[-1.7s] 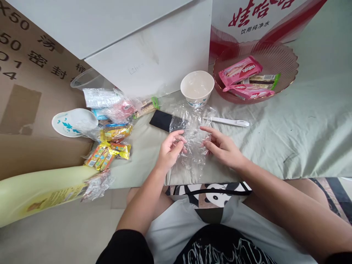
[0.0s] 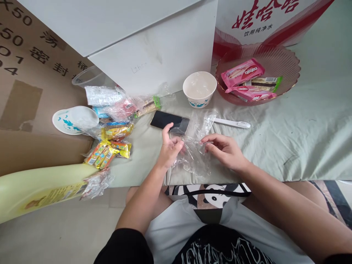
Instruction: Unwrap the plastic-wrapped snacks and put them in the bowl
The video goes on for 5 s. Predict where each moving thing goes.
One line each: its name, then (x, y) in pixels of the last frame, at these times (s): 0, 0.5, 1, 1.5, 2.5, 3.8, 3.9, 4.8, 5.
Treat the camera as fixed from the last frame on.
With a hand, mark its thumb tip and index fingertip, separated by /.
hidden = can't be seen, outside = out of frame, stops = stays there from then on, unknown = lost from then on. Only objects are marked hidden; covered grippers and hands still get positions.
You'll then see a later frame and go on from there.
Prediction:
clear plastic wrap: (194, 145) (191, 146) (197, 149) (196, 154) (196, 141) (200, 88) stops
clear plastic wrap: (103, 155) (103, 155) (103, 155) (103, 155) (103, 155) hidden hidden (99, 156) (84, 155)
bunch of yellow snack bars: (103, 155) (103, 155) (103, 155) (103, 155) (103, 155) hidden hidden (99, 156) (84, 156)
left hand: (183, 141)/(172, 122) (188, 148)/(186, 137) (190, 145)/(189, 146) (183, 139)/(179, 146) unknown
right hand: (205, 144)/(200, 144) (202, 148)/(197, 139) (210, 146)/(207, 148) (201, 154)/(201, 149) (208, 148)/(206, 138) (223, 131)/(218, 133) (220, 137)/(215, 138) (204, 155)/(203, 157) (208, 152)/(204, 155)

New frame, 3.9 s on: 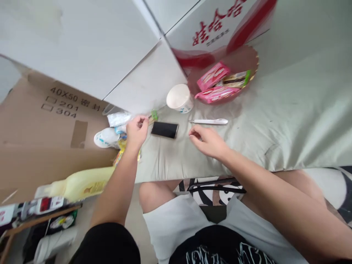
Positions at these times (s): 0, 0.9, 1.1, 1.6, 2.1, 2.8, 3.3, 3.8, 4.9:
clear plastic wrap: hidden (117, 161) (104, 159) (155, 145) (161, 143) (156, 143) (151, 142) (161, 145) (152, 140)
bunch of yellow snack bars: hidden (119, 160) (106, 159) (163, 145) (174, 142) (171, 140) (167, 138) (176, 146) (172, 141)
white utility knife: (210, 122) (210, 122) (210, 122) (204, 123) (184, 138) (173, 143) (199, 124) (184, 125) (184, 125)
left hand: (146, 120)/(149, 120) (126, 163)/(121, 149) (118, 159)/(106, 150) (163, 140)/(171, 135) (171, 141)/(173, 130) (171, 142)/(166, 134) (166, 142)/(160, 134) (171, 142)/(164, 136) (160, 143)/(161, 147)
right hand: (192, 138)/(189, 139) (185, 154)/(186, 156) (187, 151)/(186, 154) (208, 131)/(207, 124) (187, 144)/(187, 145) (183, 145)/(186, 152) (208, 128)/(208, 127) (191, 150)/(182, 143) (186, 148)/(184, 143)

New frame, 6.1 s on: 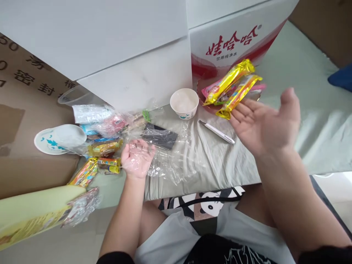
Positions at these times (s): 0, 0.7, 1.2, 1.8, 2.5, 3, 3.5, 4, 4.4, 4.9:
clear plastic wrap: (162, 149) (177, 172) (178, 155) (188, 162) (188, 168) (193, 165) (184, 163) (191, 165) (189, 162) (187, 164)
bunch of yellow snack bars: (233, 88) (221, 88) stops
left hand: (126, 142)/(131, 144) (125, 157)/(143, 163) (133, 145)/(134, 151) (164, 151)/(158, 151) (164, 153)/(162, 146) (176, 163)/(176, 156) (148, 145)/(152, 149) (174, 167)/(175, 155) (168, 162)/(176, 156) (158, 152)/(160, 154)
right hand: (279, 86)/(236, 97) (191, 159)/(193, 136) (209, 138)/(211, 128) (209, 134)/(212, 140) (207, 137)/(210, 141) (207, 137)/(210, 140) stops

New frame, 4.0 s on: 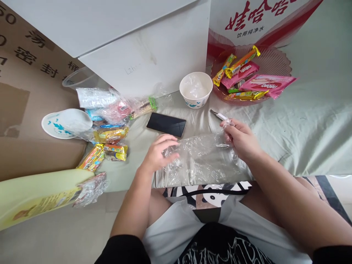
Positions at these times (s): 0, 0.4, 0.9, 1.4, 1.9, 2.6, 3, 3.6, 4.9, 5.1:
clear plastic wrap: (199, 155) (197, 153) (194, 154) (200, 153) (189, 154) (186, 157) (191, 154) (186, 149) (193, 145) (214, 160)
left hand: (181, 157)/(182, 145) (174, 152)/(182, 146) (164, 141)/(166, 143) (175, 154)/(183, 152) (151, 139)/(159, 140) (158, 139)/(159, 130) (167, 145)/(161, 130) (147, 139)/(140, 119) (147, 133)/(146, 140) (154, 136)/(151, 144)
right hand: (219, 126)/(222, 127) (220, 127)/(221, 127) (220, 126)/(222, 128) (220, 126)/(222, 128) (219, 127)/(220, 126) (213, 133)/(215, 125) (223, 123)/(227, 121) (223, 123)/(227, 121) (231, 129)/(230, 133) (258, 119)/(237, 132)

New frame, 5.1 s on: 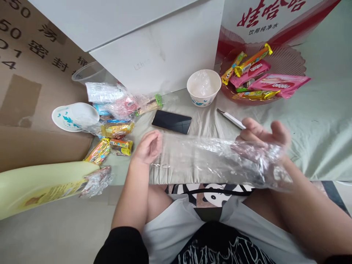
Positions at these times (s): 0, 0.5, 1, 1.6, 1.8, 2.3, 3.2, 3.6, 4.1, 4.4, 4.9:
clear plastic wrap: (220, 158) (189, 154) (200, 140) (198, 142) (195, 142) (194, 138) (202, 155) (201, 179) (200, 145) (199, 146) (204, 155)
left hand: (160, 132)/(156, 140) (159, 125)/(173, 129) (192, 144)/(190, 134) (177, 130)/(170, 119) (172, 129)/(163, 119) (163, 130)/(156, 123) (177, 137)/(176, 141) (195, 161)/(200, 157) (191, 139)/(187, 138) (191, 140)/(189, 138) (181, 138)/(182, 145)
right hand: (268, 118)/(245, 131) (201, 164)/(199, 161) (206, 138)/(207, 143) (208, 144)/(204, 139) (209, 141)/(203, 139) (219, 134)/(215, 135) (213, 139)/(219, 143) (206, 152)/(204, 149) (213, 142)/(200, 143) (209, 141)/(205, 141) (218, 139)/(213, 146)

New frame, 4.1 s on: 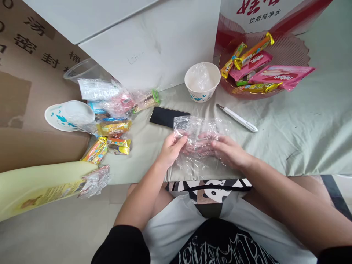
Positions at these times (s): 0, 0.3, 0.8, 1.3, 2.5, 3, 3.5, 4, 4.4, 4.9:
clear plastic wrap: (199, 142) (198, 143) (204, 152) (200, 149) (197, 161) (198, 155) (194, 151) stops
left hand: (190, 136)/(187, 135) (190, 137)/(188, 135) (180, 135)/(181, 142) (189, 142)/(183, 130) (191, 149)/(186, 148) (170, 132)/(183, 133) (184, 141)/(178, 132) (182, 139)/(176, 131) (188, 141)/(185, 136) (189, 142)/(185, 137)
right hand: (213, 138)/(200, 139) (208, 137)/(205, 138) (218, 135)/(213, 142) (208, 142)/(207, 135) (207, 146)/(203, 144) (201, 155)/(204, 150) (202, 153)/(200, 147) (201, 157)/(198, 152) (202, 158)/(201, 155) (200, 151)/(207, 150)

